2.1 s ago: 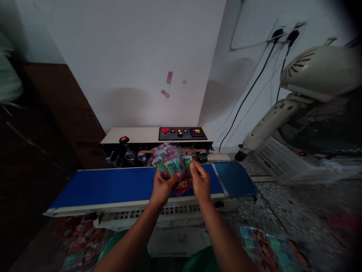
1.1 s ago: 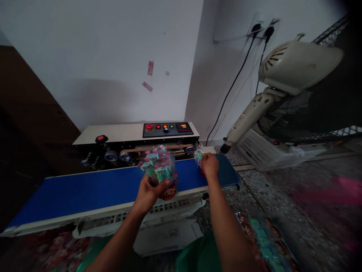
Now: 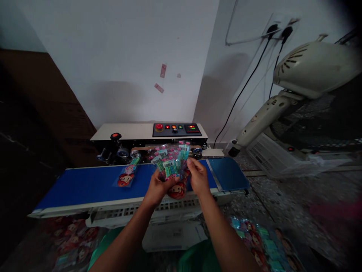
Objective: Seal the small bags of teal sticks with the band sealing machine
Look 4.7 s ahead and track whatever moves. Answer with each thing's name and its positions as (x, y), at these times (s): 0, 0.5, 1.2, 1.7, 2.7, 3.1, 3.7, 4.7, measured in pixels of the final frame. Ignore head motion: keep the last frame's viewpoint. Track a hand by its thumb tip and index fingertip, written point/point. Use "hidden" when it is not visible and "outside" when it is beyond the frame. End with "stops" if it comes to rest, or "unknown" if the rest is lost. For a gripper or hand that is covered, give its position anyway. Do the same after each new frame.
small bag of teal sticks: (184, 156) (210, 156) (198, 167) (165, 170) (59, 180) hidden hidden hidden
small bag of teal sticks: hidden hidden hidden hidden (213, 165) (193, 169) (141, 174) hidden
right hand: (188, 161)/(183, 160) (217, 156)/(210, 154) (204, 156)/(206, 154) (185, 166)/(180, 164) (220, 159)/(218, 161) (195, 157)/(192, 152) (199, 158)/(194, 159) (183, 167)/(178, 163)

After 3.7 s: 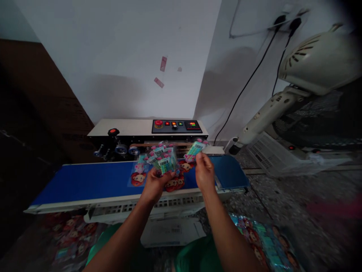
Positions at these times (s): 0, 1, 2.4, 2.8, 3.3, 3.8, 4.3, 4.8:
small bag of teal sticks: hidden hidden hidden hidden (180, 165) (181, 165) (205, 158) (209, 157)
right hand: (199, 155)/(194, 157) (182, 164)/(177, 160) (184, 161)/(179, 161) (184, 161)/(185, 164) (188, 160)/(185, 164) (192, 161)/(187, 158) (216, 157)/(210, 155) (216, 156)/(216, 157)

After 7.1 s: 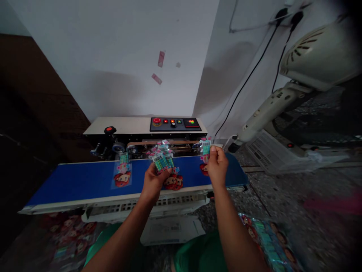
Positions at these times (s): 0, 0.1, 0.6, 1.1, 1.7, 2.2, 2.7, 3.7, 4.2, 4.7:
bunch of small bags of teal sticks: (165, 162) (165, 162) (169, 163) (163, 163) (168, 164) (162, 164) (166, 167) (164, 168) (170, 168) (170, 164)
small bag of teal sticks: (205, 156) (213, 157) (193, 165) (146, 169) (146, 169) hidden hidden hidden hidden hidden
small bag of teal sticks: hidden hidden hidden (187, 160) (199, 161) (163, 166) (109, 173) hidden hidden hidden
small bag of teal sticks: hidden hidden hidden hidden hidden (170, 156) (214, 158) (145, 169) (145, 169) hidden
small bag of teal sticks: hidden hidden hidden hidden hidden hidden hidden (192, 159) (206, 156) hidden
left hand: (172, 169)/(167, 163) (173, 170)/(168, 163) (175, 171)/(171, 162) (172, 170)/(168, 162) (176, 172)/(172, 165) (174, 170)/(172, 163) (175, 170)/(171, 165) (172, 167)/(170, 167) (176, 170)/(176, 169) (174, 169)/(172, 159)
right hand: (213, 150)/(208, 150) (219, 151)/(215, 151) (193, 151)/(192, 147) (196, 152)/(190, 151) (204, 150)/(204, 150) (182, 157)/(176, 156) (221, 153)/(218, 152) (200, 153)/(195, 152) (212, 153)/(210, 155) (179, 162)/(174, 165)

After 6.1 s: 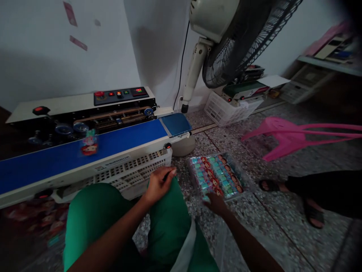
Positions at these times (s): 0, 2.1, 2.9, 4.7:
clear plastic tray: (215, 179) (252, 232) stops
bunch of small bags of teal sticks: hidden hidden (231, 193) (233, 206)
left hand: (175, 172)/(178, 171) (169, 171)/(172, 168) (173, 171)/(174, 169) (175, 171)/(175, 169)
right hand: (206, 202)/(207, 197) (173, 184)/(175, 184) (240, 208)/(238, 198) (249, 211)/(238, 207)

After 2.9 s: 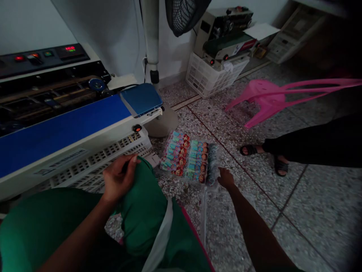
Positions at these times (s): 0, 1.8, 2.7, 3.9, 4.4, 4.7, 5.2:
bunch of small bags of teal sticks: (213, 165) (214, 177) (136, 145) (34, 112) (14, 117) (16, 116) (28, 119)
small bag of teal sticks: hidden hidden hidden (38, 93) (73, 75) (109, 91) (64, 103)
left hand: (136, 161)/(138, 158) (138, 160)/(140, 158) (139, 166)/(134, 136) (35, 119)/(41, 120) (27, 117)/(33, 119) (29, 117)/(36, 116) (36, 119)/(43, 117)
right hand: (221, 177)/(219, 168) (228, 178)/(219, 177) (141, 150)/(144, 152) (45, 101)/(50, 102) (88, 81)/(95, 81) (122, 90)/(128, 93) (68, 88)/(77, 93)

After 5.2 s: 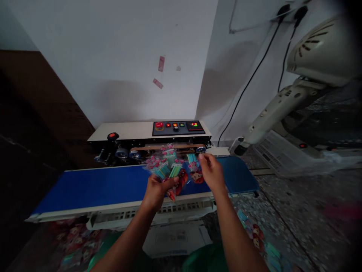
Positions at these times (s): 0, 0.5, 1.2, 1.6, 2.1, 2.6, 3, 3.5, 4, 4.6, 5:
bunch of small bags of teal sticks: (167, 171) (166, 167) (164, 168) (173, 174) (169, 172) (171, 174) (168, 173) (169, 174) (169, 173) (168, 174) (173, 176)
small bag of teal sticks: (194, 168) (146, 175) (146, 175) hidden hidden hidden hidden hidden hidden hidden hidden
small bag of teal sticks: hidden hidden (198, 173) (190, 178) (216, 161) (193, 164) (162, 167) (112, 172) (112, 172) hidden hidden
small bag of teal sticks: hidden hidden hidden hidden hidden hidden (184, 164) (217, 164) (188, 171) stops
small bag of teal sticks: hidden hidden hidden hidden hidden hidden hidden hidden hidden (217, 160) (208, 161)
left hand: (178, 178)/(177, 174) (176, 175)/(173, 167) (166, 169)/(166, 166) (177, 178)/(177, 179) (174, 176)/(176, 173) (174, 176)/(172, 170) (174, 175)/(173, 168) (174, 174)/(172, 170) (173, 174)/(171, 166) (173, 174)/(172, 169) (178, 178)/(175, 171)
right hand: (200, 158)/(198, 158) (189, 164)/(186, 163) (210, 160)/(210, 161) (190, 169)/(189, 167) (223, 159)/(222, 161) (200, 155)/(200, 152) (185, 164)/(183, 164) (222, 158)/(221, 157) (191, 161)/(187, 157) (223, 157)/(220, 157) (214, 160)/(213, 159)

